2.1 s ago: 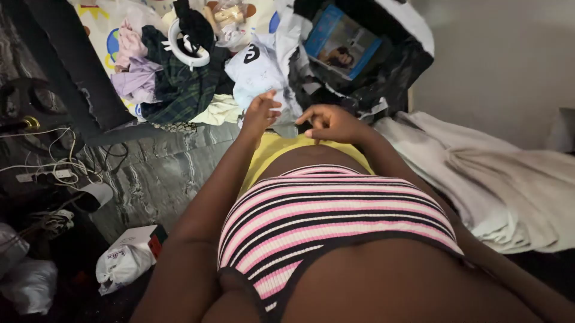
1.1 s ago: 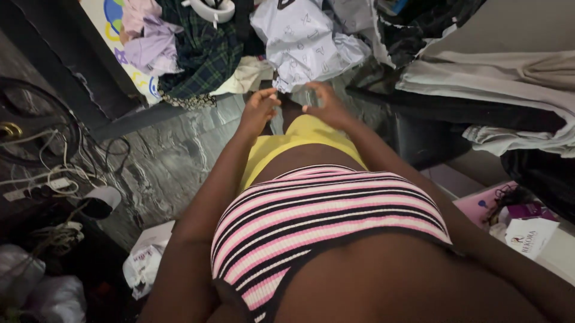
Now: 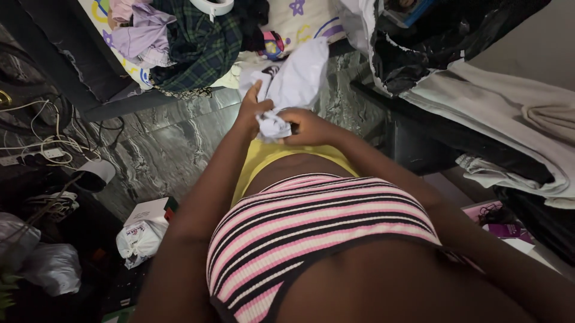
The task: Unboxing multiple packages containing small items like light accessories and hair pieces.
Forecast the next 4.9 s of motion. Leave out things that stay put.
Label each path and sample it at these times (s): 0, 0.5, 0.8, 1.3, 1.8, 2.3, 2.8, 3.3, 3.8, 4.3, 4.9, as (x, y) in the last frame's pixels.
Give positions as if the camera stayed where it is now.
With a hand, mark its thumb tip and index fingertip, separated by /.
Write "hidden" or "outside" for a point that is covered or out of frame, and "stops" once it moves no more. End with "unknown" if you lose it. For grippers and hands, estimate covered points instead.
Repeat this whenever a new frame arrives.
small white plastic mailer bag: (287, 88) (258, 98) (228, 121) (204, 148) (179, 178) (201, 167) (192, 168) (189, 159) (168, 170) (136, 187) (141, 196)
left hand: (271, 105)/(262, 81) (263, 96)/(262, 80) (274, 106)/(284, 97) (259, 121)/(264, 123) (280, 143)/(264, 112) (262, 124)/(277, 126) (216, 110)/(246, 103) (169, 111)/(206, 80) (241, 109)/(238, 93) (255, 135)/(243, 112) (248, 129)/(247, 122)
right hand: (282, 143)/(273, 126) (312, 90)/(311, 78) (297, 96)/(294, 86) (284, 116)/(279, 90) (287, 106)/(284, 90) (297, 85)/(297, 75) (317, 61)/(310, 55) (314, 57)/(305, 48) (302, 73)/(291, 68) (272, 100)/(263, 86) (267, 111)/(259, 85)

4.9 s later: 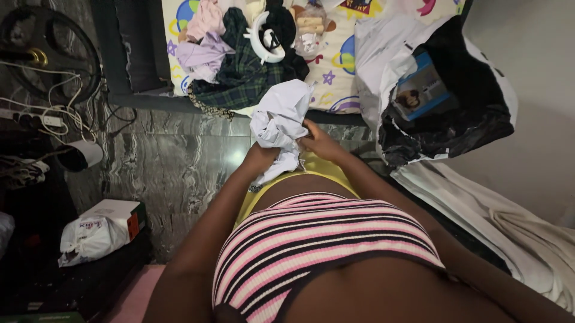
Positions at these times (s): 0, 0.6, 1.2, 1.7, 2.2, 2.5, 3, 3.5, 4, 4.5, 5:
small white plastic mailer bag: (280, 124) (294, 99) (317, 91) (312, 92) (288, 90) (274, 86) (249, 75) (249, 80) (272, 75) (258, 75) (278, 62)
left hand: (280, 149)/(278, 144) (294, 130)/(293, 126) (313, 133)/(309, 113) (300, 127)/(301, 115) (270, 114)/(264, 99) (243, 110)/(244, 105) (238, 118)/(241, 115) (221, 111)/(232, 106) (235, 112)/(235, 87) (236, 105)/(231, 91) (278, 109)/(259, 60)
right hand: (299, 140)/(298, 119) (308, 131)/(320, 96) (322, 121)/(334, 97) (315, 121)/(319, 110) (324, 98)/(317, 97) (315, 90)/(309, 87) (272, 110)/(285, 75) (288, 99)/(287, 83) (304, 100)/(302, 96) (281, 115)/(283, 108) (267, 109)/(267, 93)

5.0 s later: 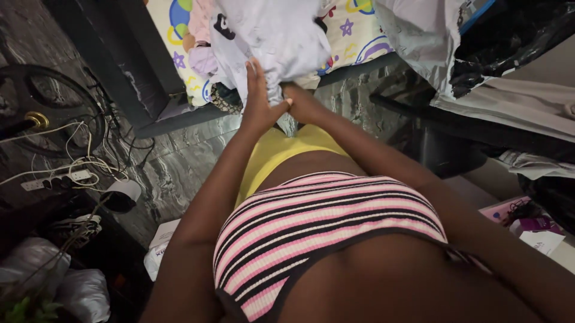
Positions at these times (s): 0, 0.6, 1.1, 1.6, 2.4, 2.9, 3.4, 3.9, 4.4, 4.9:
small white plastic mailer bag: (271, 45) (265, 1) outside outside outside stops
small clear packet of metal hardware: (324, 18) (324, 18) (324, 18) (324, 18) outside outside outside outside outside outside
left hand: (289, 102)/(253, 59) (300, 46)/(288, 37) outside outside outside outside outside outside outside outside
right hand: (278, 104)/(272, 88) (310, 46)/(310, 18) outside outside outside outside outside outside outside outside

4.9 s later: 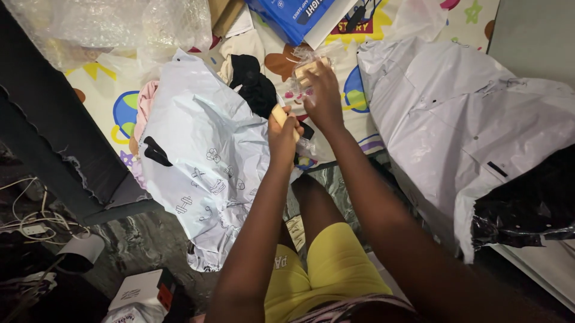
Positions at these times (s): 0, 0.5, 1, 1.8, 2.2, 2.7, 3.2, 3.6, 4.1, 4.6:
small clear packet of metal hardware: (305, 149) (305, 151) hidden hidden hidden (275, 169) stops
single wooden peg: (284, 121) (285, 134) (266, 177) (160, 316) outside outside outside outside outside outside
clear plastic bag of wooden pegs: (311, 72) (317, 80) (305, 154) (242, 261) (239, 268) (247, 274) (228, 301) (245, 288) outside outside
left hand: (292, 114)/(289, 107) (299, 133)/(295, 124) (285, 189)/(280, 173) outside outside outside outside outside outside outside
right hand: (307, 97)/(309, 72) (312, 100)/(316, 88) (311, 175)/(297, 165) outside/(235, 284) outside/(237, 292) outside/(252, 289) outside outside outside outside

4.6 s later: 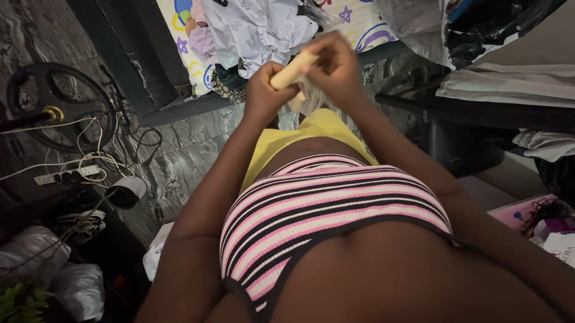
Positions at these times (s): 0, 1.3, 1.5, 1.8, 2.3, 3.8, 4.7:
single wooden peg: (292, 71) (296, 80) (303, 74) (290, 74) (273, 79) (274, 96) (288, 89)
clear plastic bag of wooden pegs: (305, 94) (301, 80) (312, 74) (308, 71) (301, 68) (289, 81) (305, 73)
left hand: (300, 85)/(289, 79) (287, 71)/(284, 71) (264, 61)/(265, 52) (276, 71)/(291, 64) (286, 69)/(279, 58) (280, 81)/(281, 71) (297, 87)/(289, 69)
right hand: (301, 75)/(309, 55) (308, 71)/(302, 65) (324, 56)/(317, 53) (340, 34)/(327, 39) (369, 23)/(330, 24) (295, 76)/(289, 49) (312, 62)/(307, 39)

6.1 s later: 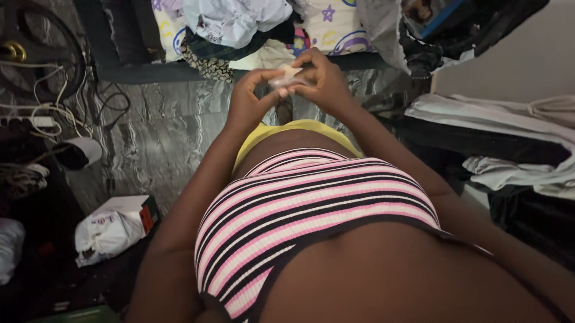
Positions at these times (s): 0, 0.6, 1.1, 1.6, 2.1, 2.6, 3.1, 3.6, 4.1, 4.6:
clear plastic bag of wooden pegs: (287, 77) (294, 71) (297, 87) (296, 88) (291, 88) (290, 103) (303, 103) (301, 63) outside (287, 53)
left hand: (284, 94)/(277, 73) (290, 82)/(286, 81) (289, 83)/(282, 80) (289, 81)/(274, 73) (287, 91)/(272, 80) (285, 105)/(273, 102) (296, 99)/(289, 92) (294, 54)/(293, 46) outside (285, 48)/(293, 40)
right hand: (290, 89)/(297, 65) (303, 89)/(305, 79) (304, 85)/(310, 82) (306, 86)/(324, 82) (304, 95)/(308, 95) (298, 106)/(307, 106) (312, 110)/(318, 101) (311, 61)/(322, 59) (276, 12)/(288, 27) (286, 61)/(298, 77)

